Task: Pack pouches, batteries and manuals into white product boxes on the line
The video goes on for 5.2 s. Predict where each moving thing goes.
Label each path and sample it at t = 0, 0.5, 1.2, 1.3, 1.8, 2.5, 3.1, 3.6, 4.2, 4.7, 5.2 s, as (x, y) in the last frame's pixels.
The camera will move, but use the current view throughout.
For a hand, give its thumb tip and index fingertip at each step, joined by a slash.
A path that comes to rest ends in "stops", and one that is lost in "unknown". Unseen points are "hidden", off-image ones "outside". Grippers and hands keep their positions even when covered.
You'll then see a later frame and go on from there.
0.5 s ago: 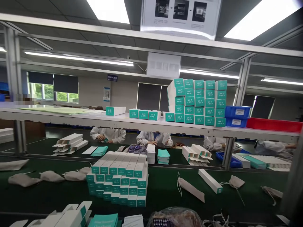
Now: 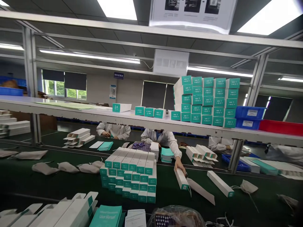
teal user manual: hidden outside outside outside outside (172, 225) (165, 226) outside outside outside hidden

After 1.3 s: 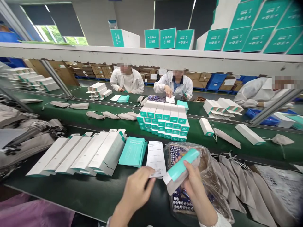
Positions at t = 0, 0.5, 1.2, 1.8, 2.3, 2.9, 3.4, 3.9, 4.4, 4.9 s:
teal user manual: (183, 165) (181, 171) (185, 154) (180, 154) (172, 160) (160, 163) (153, 185) hidden hidden hidden
white printed leaflet: (167, 178) (164, 186) (165, 169) hidden hidden hidden hidden hidden hidden hidden
grey drawstring pouch: (180, 180) (177, 189) (179, 173) (190, 159) (183, 158) (169, 164) (156, 188) (155, 191) (158, 188) (158, 184)
white and teal product box: (100, 150) (94, 147) (157, 179) (165, 182) (162, 180) (156, 177) (156, 186) (157, 189) (158, 188) (159, 187)
purple battery pair: hidden hidden hidden hidden hidden hidden hidden hidden (191, 156) (161, 190)
left hand: (148, 175)/(152, 171) (103, 143)/(94, 142) (159, 189)/(156, 168) (170, 194)/(167, 170) (167, 184)/(165, 168) (163, 175)/(159, 161) (163, 188)/(158, 172) (162, 193)/(154, 175) (165, 192)/(157, 175) (165, 194)/(159, 175)
right hand: (183, 159)/(183, 157) (178, 168)/(180, 158) (186, 148)/(184, 145) (177, 152)/(176, 146) (168, 160)/(170, 153) (156, 170)/(163, 152) (160, 189)/(156, 183) (177, 174)/(173, 172) (188, 157)/(184, 157) (162, 190)/(165, 168)

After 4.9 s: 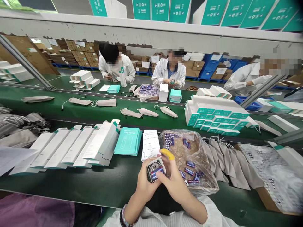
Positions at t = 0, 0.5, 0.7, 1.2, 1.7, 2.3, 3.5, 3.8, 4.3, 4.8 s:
white and teal product box: (156, 170) (156, 168) (158, 167) (158, 169) (158, 169) (148, 112) (148, 106) stops
teal user manual: (127, 141) (127, 141) (127, 141) (127, 141) (127, 141) (126, 140) (126, 155) (131, 164) (132, 167) (141, 160)
white printed leaflet: (151, 144) (151, 144) (151, 144) (151, 144) (151, 144) (151, 144) (145, 145) (148, 146) (147, 145) (145, 155)
left hand: (161, 176)/(155, 160) (155, 168)/(155, 160) (154, 171)/(153, 169) (155, 179)/(157, 176) (150, 183)/(156, 182) (132, 150)/(130, 142) (122, 154)/(121, 148) (128, 162)/(127, 156) (129, 165)/(127, 159) (144, 153)/(145, 149)
right hand: (158, 173)/(161, 153) (162, 165)/(156, 156) (159, 167)/(157, 161) (161, 180)/(155, 170) (158, 183)/(154, 179) (149, 113)/(149, 114) (151, 157)/(150, 148) (155, 163)/(154, 161) (151, 157)/(153, 161) (153, 177)/(146, 175)

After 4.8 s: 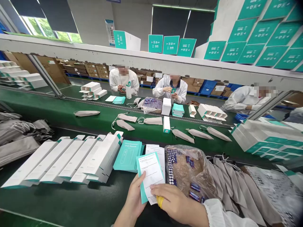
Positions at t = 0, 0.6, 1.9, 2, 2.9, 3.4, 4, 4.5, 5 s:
teal user manual: (143, 179) (148, 184) (170, 200) (170, 200) (155, 176) (152, 178) (149, 184) (150, 185) (150, 178)
white printed leaflet: (152, 177) (155, 183) (172, 203) (172, 203) (159, 176) (155, 173) (157, 175) (157, 176) hidden
grey drawstring pouch: (183, 136) (189, 135) (194, 167) (199, 172) (186, 169) (167, 181) (159, 188) (159, 188) (160, 183)
left hand: (147, 171)/(148, 165) (152, 176)/(148, 169) (166, 192)/(171, 190) (168, 191)/(172, 189) (155, 171)/(156, 163) (155, 173)/(155, 164) (159, 178)/(156, 168) (159, 175)/(158, 170) (165, 179)/(155, 161)
right hand: (157, 200)/(149, 197) (181, 138)/(180, 137) (189, 173)/(182, 161) (189, 172)/(181, 160) (178, 160)/(177, 157) (160, 172)/(166, 159) (162, 177)/(154, 169) (160, 185)/(157, 170) (163, 182)/(161, 161)

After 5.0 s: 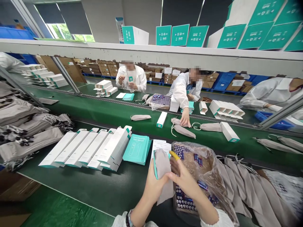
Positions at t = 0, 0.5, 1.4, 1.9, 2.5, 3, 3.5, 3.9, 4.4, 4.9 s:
teal user manual: (155, 169) (168, 169) (182, 155) (184, 157) (163, 164) (164, 169) (168, 169) (169, 173) (162, 178) (154, 191)
white printed leaflet: hidden hidden (168, 163) (166, 173) hidden hidden hidden hidden hidden hidden
grey drawstring pouch: (163, 173) (176, 168) (174, 169) (192, 161) (172, 164) (171, 162) (181, 168) (182, 173) (170, 181) (158, 189)
white and teal product box: (116, 148) (116, 148) (159, 174) (161, 179) (158, 180) (164, 192) (161, 184) (160, 185) (161, 188) (157, 192)
left hand: (170, 172)/(161, 155) (166, 180)/(161, 155) (165, 182)/(161, 167) (168, 183)/(163, 166) (166, 182)/(158, 160) (168, 179)/(164, 157) (169, 184)/(163, 166) (168, 186)/(163, 167) (168, 190)/(162, 169) (165, 194)/(160, 176)
right hand: (167, 175)/(166, 156) (168, 165)/(168, 157) (189, 148)/(182, 146) (184, 153)/(184, 147) (165, 170)/(170, 159) (164, 173)/(165, 154) (168, 171)/(174, 157) (167, 177)/(175, 165) (161, 185)/(162, 165) (163, 200)/(156, 192)

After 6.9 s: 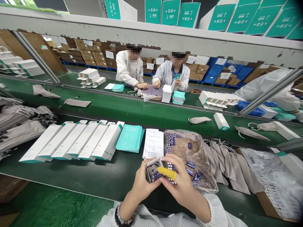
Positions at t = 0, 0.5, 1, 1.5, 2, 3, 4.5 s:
white and teal product box: (155, 171) (156, 172) (156, 167) (156, 172) (154, 171) (183, 110) (183, 110)
teal user manual: (130, 138) (130, 138) (130, 138) (130, 138) (130, 138) (132, 136) (145, 157)
white printed leaflet: (153, 143) (153, 143) (153, 143) (153, 143) (153, 143) (153, 143) (151, 158)
left hand: (161, 177)/(154, 161) (149, 180)/(156, 162) (151, 171)/(152, 170) (154, 178)/(156, 176) (148, 183)/(155, 179) (130, 135)/(125, 128) (151, 154)/(146, 150)
right hand: (161, 177)/(156, 168) (155, 174)/(153, 158) (156, 168)/(156, 159) (162, 178)/(154, 168) (157, 183)/(150, 173) (162, 136)/(163, 129) (214, 144)/(214, 144)

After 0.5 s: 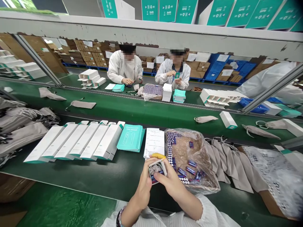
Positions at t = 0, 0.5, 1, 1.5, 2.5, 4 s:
white and teal product box: (157, 171) (157, 166) (157, 171) (155, 170) (183, 109) (183, 109)
teal user manual: (131, 137) (131, 137) (131, 137) (131, 137) (133, 136) (146, 157)
white printed leaflet: (154, 142) (154, 142) (154, 142) (154, 142) (154, 142) (152, 157)
left hand: (149, 180)/(157, 161) (151, 171)/(153, 169) (155, 177)/(157, 175) (149, 182)/(156, 178) (131, 135)/(126, 128) (152, 153)/(148, 149)
right hand: (156, 173)/(154, 157) (157, 167)/(156, 158) (163, 177)/(155, 167) (158, 182)/(151, 173) (163, 136)/(163, 128) (216, 143)/(216, 143)

